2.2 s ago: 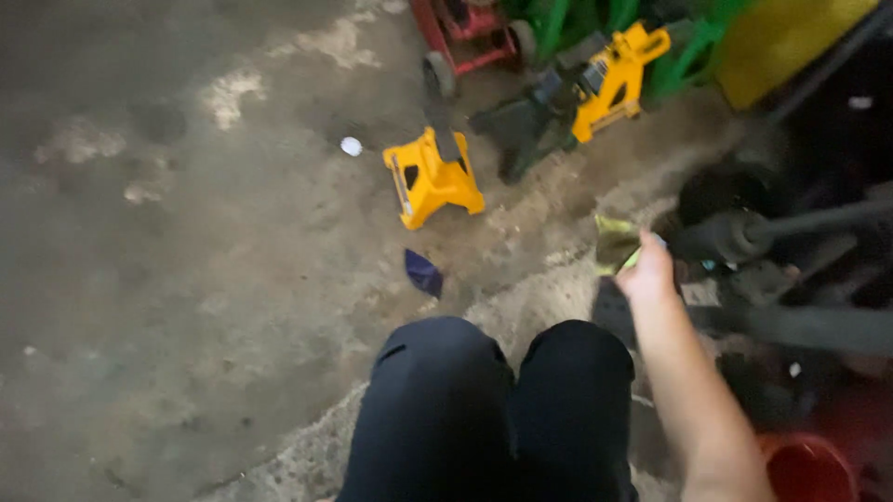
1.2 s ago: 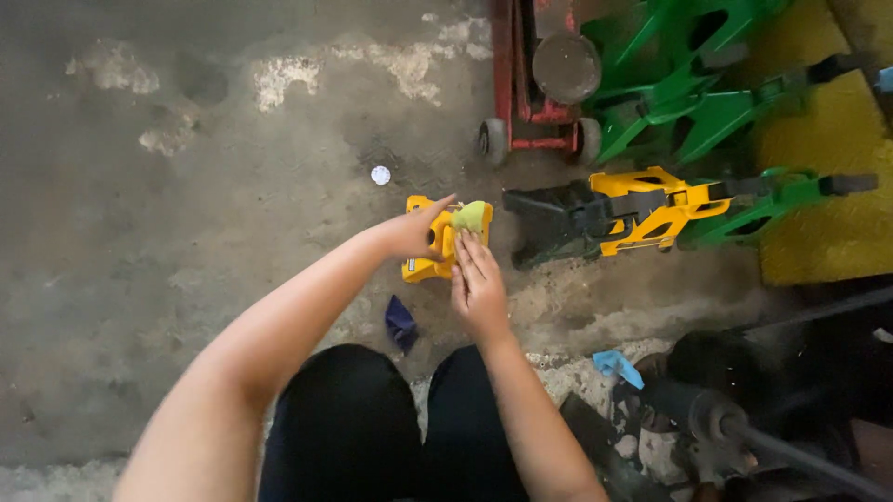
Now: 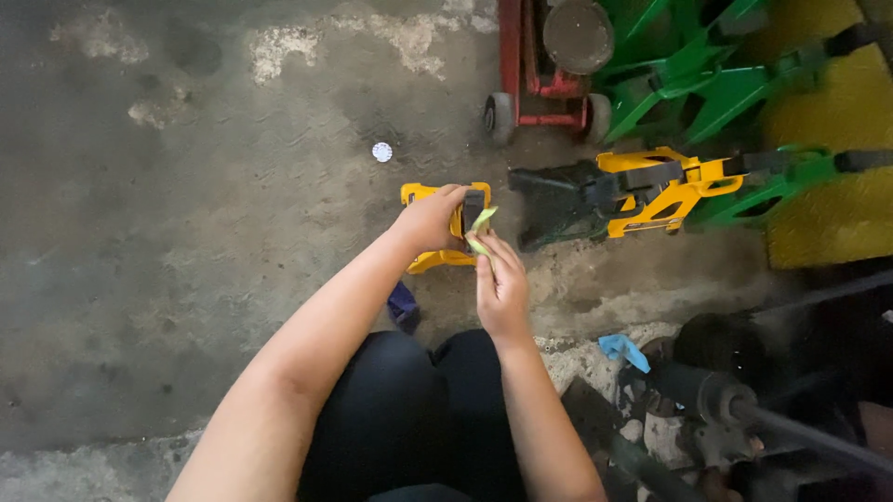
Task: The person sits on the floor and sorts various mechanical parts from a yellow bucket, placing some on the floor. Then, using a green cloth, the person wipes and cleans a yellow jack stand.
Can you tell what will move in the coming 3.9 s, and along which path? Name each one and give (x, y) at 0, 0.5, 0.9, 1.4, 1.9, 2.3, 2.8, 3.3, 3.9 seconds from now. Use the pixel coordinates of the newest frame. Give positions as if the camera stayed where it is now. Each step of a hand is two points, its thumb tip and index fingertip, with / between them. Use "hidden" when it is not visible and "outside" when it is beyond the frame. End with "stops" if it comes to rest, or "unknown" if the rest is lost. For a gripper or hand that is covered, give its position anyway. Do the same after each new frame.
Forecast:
yellow jack stand: (446, 226) (445, 239) (472, 239) (483, 240) (482, 247) (485, 256) (468, 269) (441, 284) (432, 291)
right hand: (478, 254)/(468, 237) (479, 250)/(476, 227) (476, 247)/(474, 222) (471, 256)/(476, 220) (483, 254)/(489, 219) (481, 252)/(488, 228) (483, 250)/(486, 236) (483, 250)/(487, 240) (481, 249)/(486, 245)

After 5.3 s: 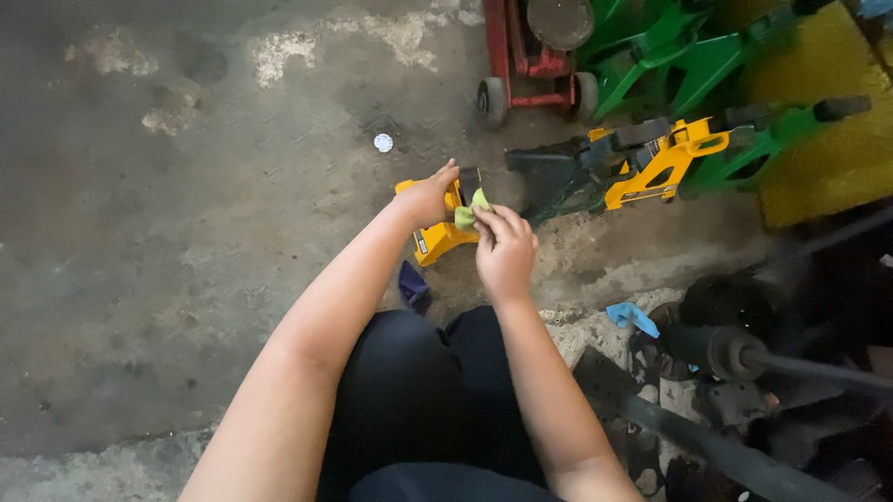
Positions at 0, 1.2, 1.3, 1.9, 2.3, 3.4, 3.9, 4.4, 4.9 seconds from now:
green cloth: (472, 211) (473, 209) (471, 209) (467, 228) (481, 246) (475, 228) (485, 238) (516, 207) (508, 177)
yellow jack stand: (444, 220) (441, 217) (441, 217) (444, 212) (458, 220) (474, 176) (480, 177) (472, 180) (474, 187)
left hand: (459, 221)/(456, 167) (455, 220)/(461, 166) (454, 222)/(461, 168) (460, 228)/(472, 186) (462, 227)/(478, 196) (466, 232)/(467, 183) (477, 212)/(492, 192) (471, 202)/(479, 171) (453, 248)/(457, 201)
right hand: (478, 226)/(478, 210) (478, 225)/(478, 215) (475, 228)/(477, 218) (472, 235)/(483, 217) (484, 248)/(494, 233) (477, 236)/(489, 222) (487, 229)/(500, 229) (533, 217)/(522, 218) (497, 213)/(502, 190)

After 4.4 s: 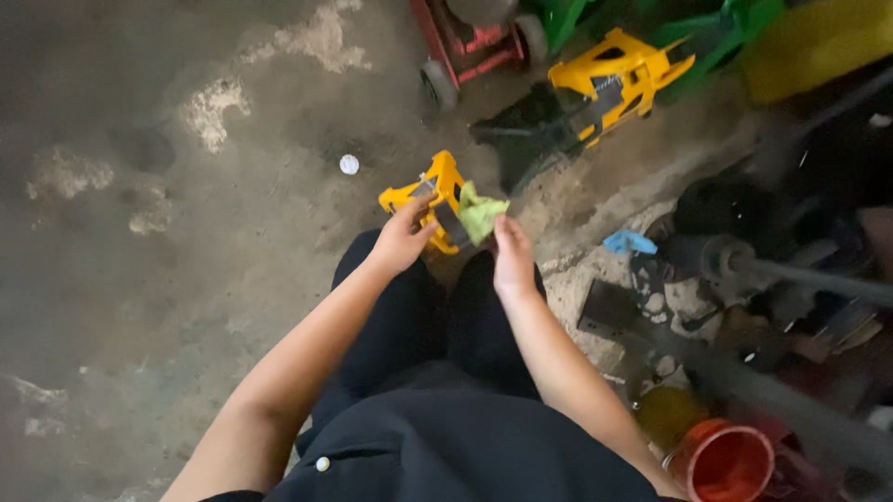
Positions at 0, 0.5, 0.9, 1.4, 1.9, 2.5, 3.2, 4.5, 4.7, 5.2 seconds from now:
green cloth: (480, 213) (458, 203) (448, 223) (448, 214) (444, 196) (472, 214) (459, 223) (403, 191) (455, 165) (458, 166)
yellow jack stand: (431, 204) (436, 206) (429, 212) (426, 204) (425, 200) (433, 207) (434, 194) (416, 203) (401, 204) (394, 202)
left hand: (436, 225)/(435, 193) (433, 266)/(424, 224) (436, 275)/(433, 228) (428, 267)/(427, 223) (425, 262)/(429, 219) (455, 259)/(402, 202) (446, 230)/(433, 172) (339, 199)/(346, 160) (329, 202)/(333, 165) (328, 200)/(331, 161)
right hand: (497, 221)/(488, 220) (458, 239)/(457, 215) (459, 243)/(462, 228) (470, 231)/(459, 223) (467, 220)/(456, 213) (484, 218)/(475, 212) (469, 224)/(465, 223) (393, 237)/(399, 193) (417, 204)/(438, 165) (421, 196)/(443, 163)

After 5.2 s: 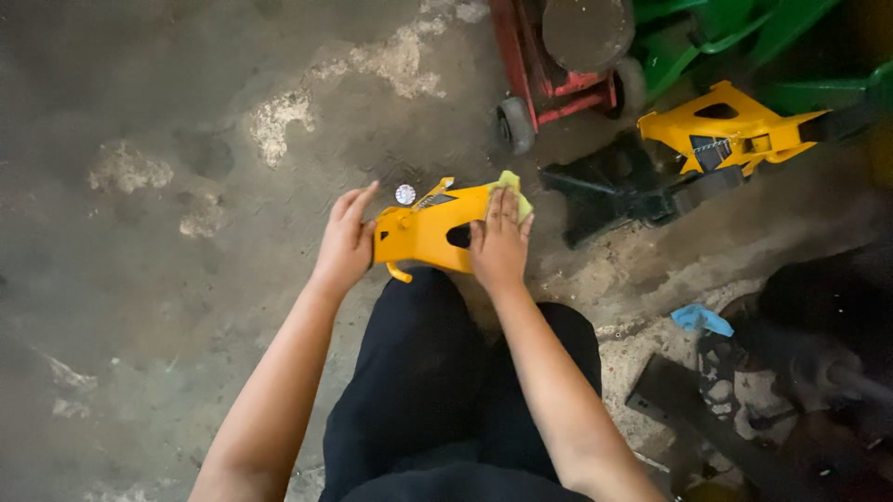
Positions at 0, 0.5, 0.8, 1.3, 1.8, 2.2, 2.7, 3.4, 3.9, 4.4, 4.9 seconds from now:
green cloth: (512, 192) (478, 191) (450, 198) (500, 186) (486, 189) (424, 211) (469, 225) (507, 228) (499, 245) (501, 230) (510, 177)
left hand: (370, 224)/(376, 183) (367, 220)/(372, 181) (364, 221)/(369, 180) (364, 220)/(370, 177) (360, 219)/(363, 176) (363, 213)/(368, 173) (368, 212)/(375, 171) (369, 211)/(376, 172) (372, 214)/(380, 176) (379, 221)/(388, 184) (384, 216)/(393, 181)
right hand: (469, 222)/(496, 187) (448, 239)/(461, 196) (422, 245)/(442, 203) (464, 218)/(487, 183) (453, 234)/(468, 191) (395, 261)/(412, 211) (455, 254)/(464, 225) (464, 267)/(495, 233) (458, 288)/(486, 252) (465, 275)/(491, 238) (471, 221)/(499, 187)

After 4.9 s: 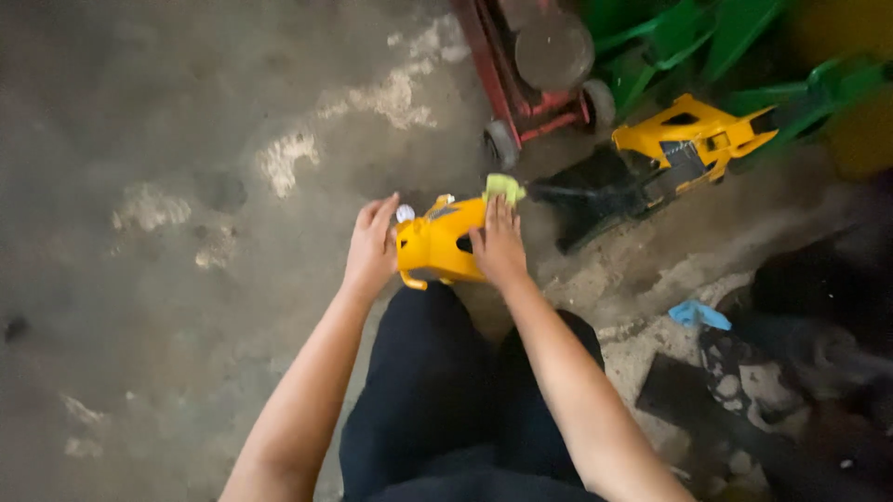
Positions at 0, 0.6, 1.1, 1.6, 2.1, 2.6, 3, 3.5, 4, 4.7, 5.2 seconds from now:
green cloth: (504, 188) (494, 212) (495, 256) (433, 249) (470, 246) (468, 238) (526, 276) (522, 311) (434, 317) (446, 226) (442, 220)
yellow jack stand: (446, 243) (443, 236) (447, 238) (449, 239) (444, 237) (446, 232) (467, 223) (464, 244) (464, 244) (466, 232) (467, 228)
left hand: (389, 232)/(395, 198) (381, 234)/(388, 198) (380, 232)/(385, 199) (376, 234)/(379, 200) (376, 232)/(377, 199) (385, 229)/(387, 197) (470, 218)/(472, 188) (515, 290)/(517, 251) (427, 298)/(430, 294) (456, 239)/(456, 228) (457, 232)/(455, 216)
right hand: (471, 232)/(494, 198) (466, 253)/(485, 217) (467, 294)/(487, 260) (415, 305)/(427, 261) (442, 287)/(461, 255) (461, 282)/(457, 248) (537, 281)/(538, 273) (522, 312)/(517, 302) (501, 280)/(514, 246) (479, 252)/(500, 230) (478, 248)/(499, 227)

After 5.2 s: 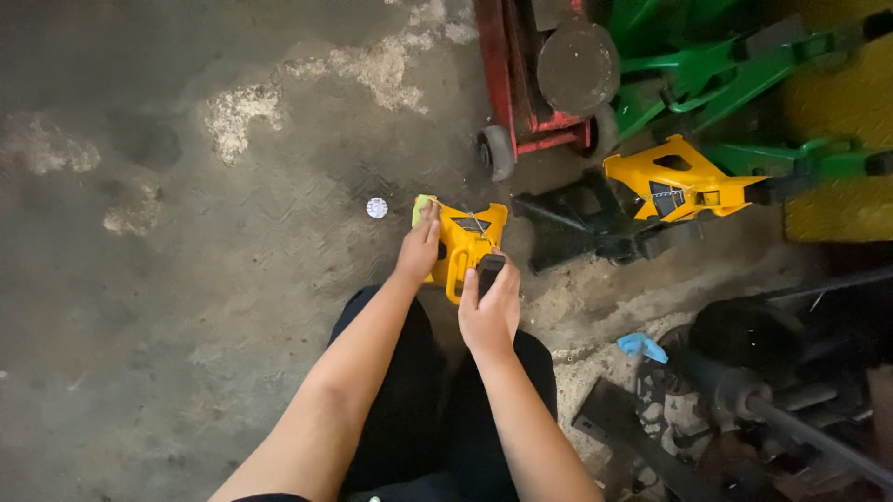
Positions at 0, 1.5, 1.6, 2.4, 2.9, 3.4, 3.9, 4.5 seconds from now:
green cloth: (421, 208) (433, 193) (437, 192) (433, 246) (439, 252) (443, 296) (357, 460) outside
left hand: (435, 226)/(437, 206) (443, 204)/(447, 200) (439, 206)/(447, 203) (429, 258)/(459, 250) (441, 265)/(456, 256) (433, 287)/(435, 281) (346, 439)/(347, 436) outside
right hand: (469, 270)/(497, 251) (465, 270)/(499, 250) (460, 272)/(500, 251) (464, 272)/(500, 236) (473, 283)/(497, 242) (508, 326)/(560, 295) outside outside

